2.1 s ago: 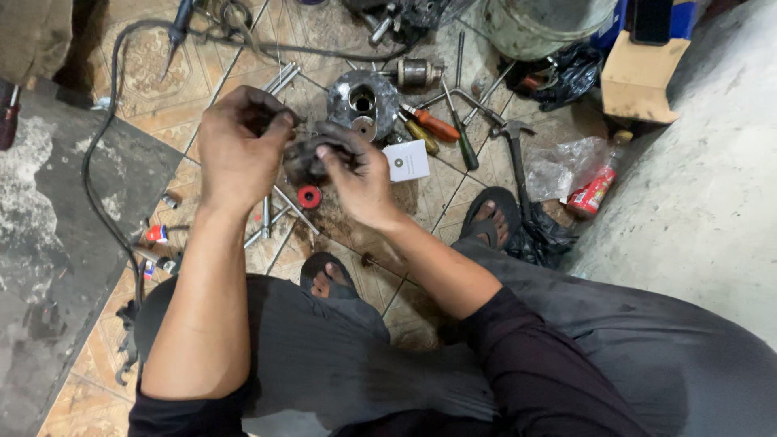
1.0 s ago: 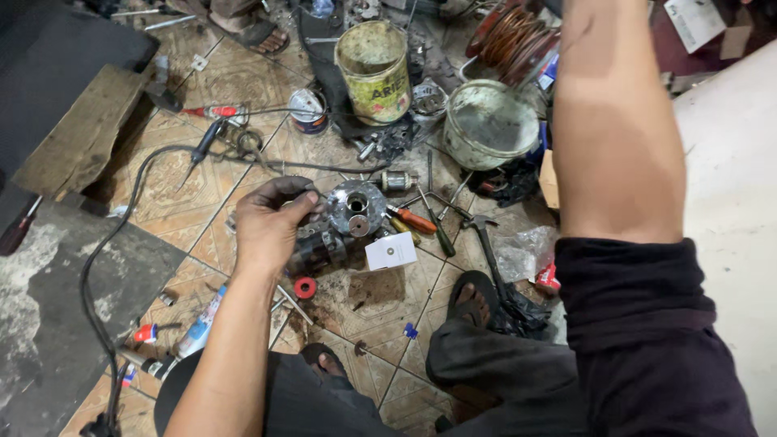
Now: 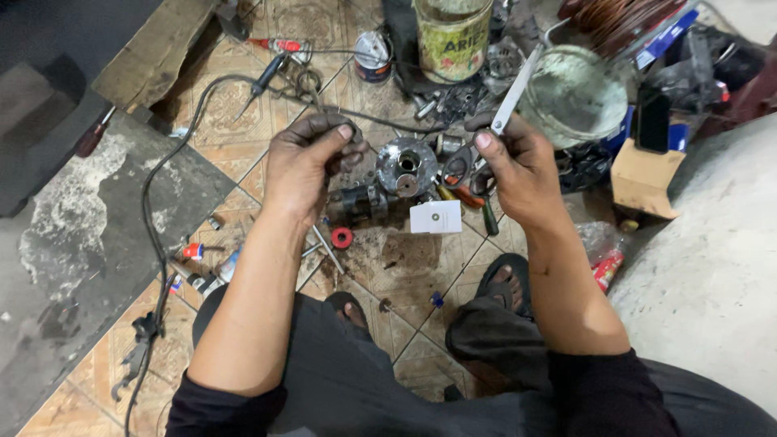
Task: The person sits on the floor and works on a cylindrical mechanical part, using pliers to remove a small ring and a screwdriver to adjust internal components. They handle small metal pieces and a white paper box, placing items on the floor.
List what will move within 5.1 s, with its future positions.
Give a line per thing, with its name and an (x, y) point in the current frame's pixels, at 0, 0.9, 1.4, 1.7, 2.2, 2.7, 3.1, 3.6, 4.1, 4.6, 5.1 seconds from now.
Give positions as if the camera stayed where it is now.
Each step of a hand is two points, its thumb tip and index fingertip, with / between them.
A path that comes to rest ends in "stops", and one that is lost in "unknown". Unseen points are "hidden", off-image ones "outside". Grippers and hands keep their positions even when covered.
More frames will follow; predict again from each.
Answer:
metal scissors with dark handles: (492, 136) (414, 176) (412, 174) (409, 176) (418, 175) (418, 176) (416, 173) (421, 173) (499, 131) (535, 129) (539, 129)
small tabbed metal washer: (356, 136) (373, 159) (395, 169) (394, 172) (395, 169) (397, 174) (401, 176) (406, 178) (434, 201) (452, 216) (450, 216)
left hand: (341, 127)/(343, 122) (364, 148)/(359, 139) (389, 163)/(390, 150) (390, 166)/(391, 155) (385, 163)/(389, 154) (391, 168)/(392, 153) (396, 175)/(394, 160) (401, 176)/(402, 158) (416, 201)/(421, 190) (449, 215)/(447, 205) (438, 219)/(439, 207)
right hand: (479, 139)/(473, 130) (409, 191)/(400, 183) (407, 190)/(406, 180) (403, 194)/(401, 186) (416, 186)/(421, 188) (424, 181)/(428, 162) (423, 185)/(427, 162) (423, 186)/(426, 164) (494, 139)/(500, 130) (527, 135)/(536, 126) (532, 134)/(540, 124)

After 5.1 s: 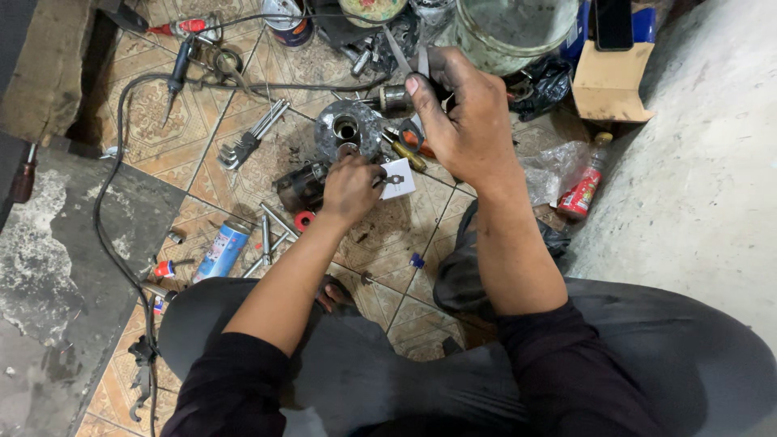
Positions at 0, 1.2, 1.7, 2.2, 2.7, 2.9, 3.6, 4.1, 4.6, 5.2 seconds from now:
metal scissors with dark handles: (419, 74) (318, 168) (310, 178) (306, 173) (302, 180) (298, 183) (301, 185) (306, 189) (302, 182) (302, 191)
small dark metal ring: hidden (285, 165) (287, 169) (289, 165) (287, 167) (288, 168) (289, 175) stops
left hand: (382, 187)/(381, 173) (287, 176)/(278, 148) (283, 176)/(274, 159) (282, 161)/(275, 177) (270, 158)/(272, 175) (269, 163)/(273, 175) (274, 163)/(276, 183) (279, 167)/(278, 183) (276, 164)/(273, 180) (275, 174)/(276, 195)
right hand: (412, 82)/(418, 68) (335, 191)/(322, 164) (322, 202)/(310, 174) (314, 195)/(310, 164) (319, 198)/(304, 166) (323, 205)/(303, 169) (320, 206)/(301, 171) (311, 211)/(300, 192) (312, 202)/(300, 180) (319, 222)/(301, 188)

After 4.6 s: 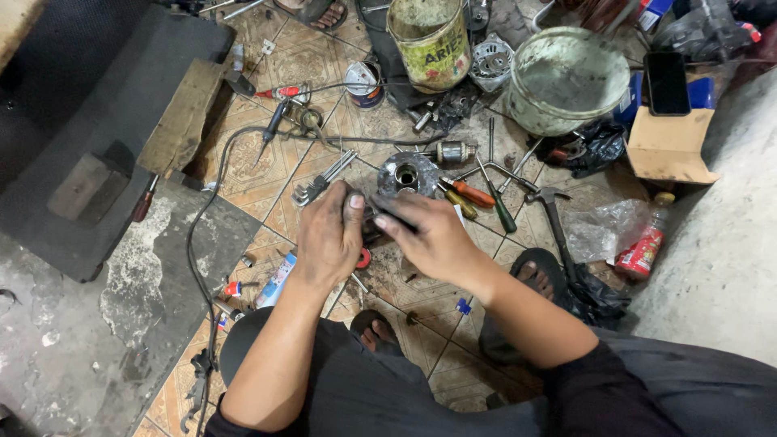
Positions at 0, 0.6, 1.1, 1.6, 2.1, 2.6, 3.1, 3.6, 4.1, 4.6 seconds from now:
metal scissors with dark handles: (374, 210) (376, 215) (393, 223) (382, 230) (418, 283) (427, 283) (428, 305) (424, 284) (424, 293) (428, 283)
small dark metal ring: (365, 203) (366, 205) (390, 196) (409, 184) (468, 258) (477, 267) (476, 288) (475, 271) (470, 280) (476, 267)
left hand: (358, 193)/(352, 206) (357, 199)/(355, 217) (377, 206)/(384, 191) (390, 235)/(384, 246) (426, 293)/(424, 290) (431, 295)/(429, 285) (434, 314)/(425, 318) (427, 295)/(421, 287) (429, 303)/(410, 311) (435, 295)/(423, 302)
right hand: (380, 227)/(372, 208) (386, 242)/(376, 212) (399, 206)/(390, 197) (421, 197)/(412, 168) (474, 269)/(471, 244) (483, 280)/(491, 258) (495, 289)/(490, 269) (486, 287)/(481, 262) (481, 278)/(480, 262) (483, 276)/(487, 256)

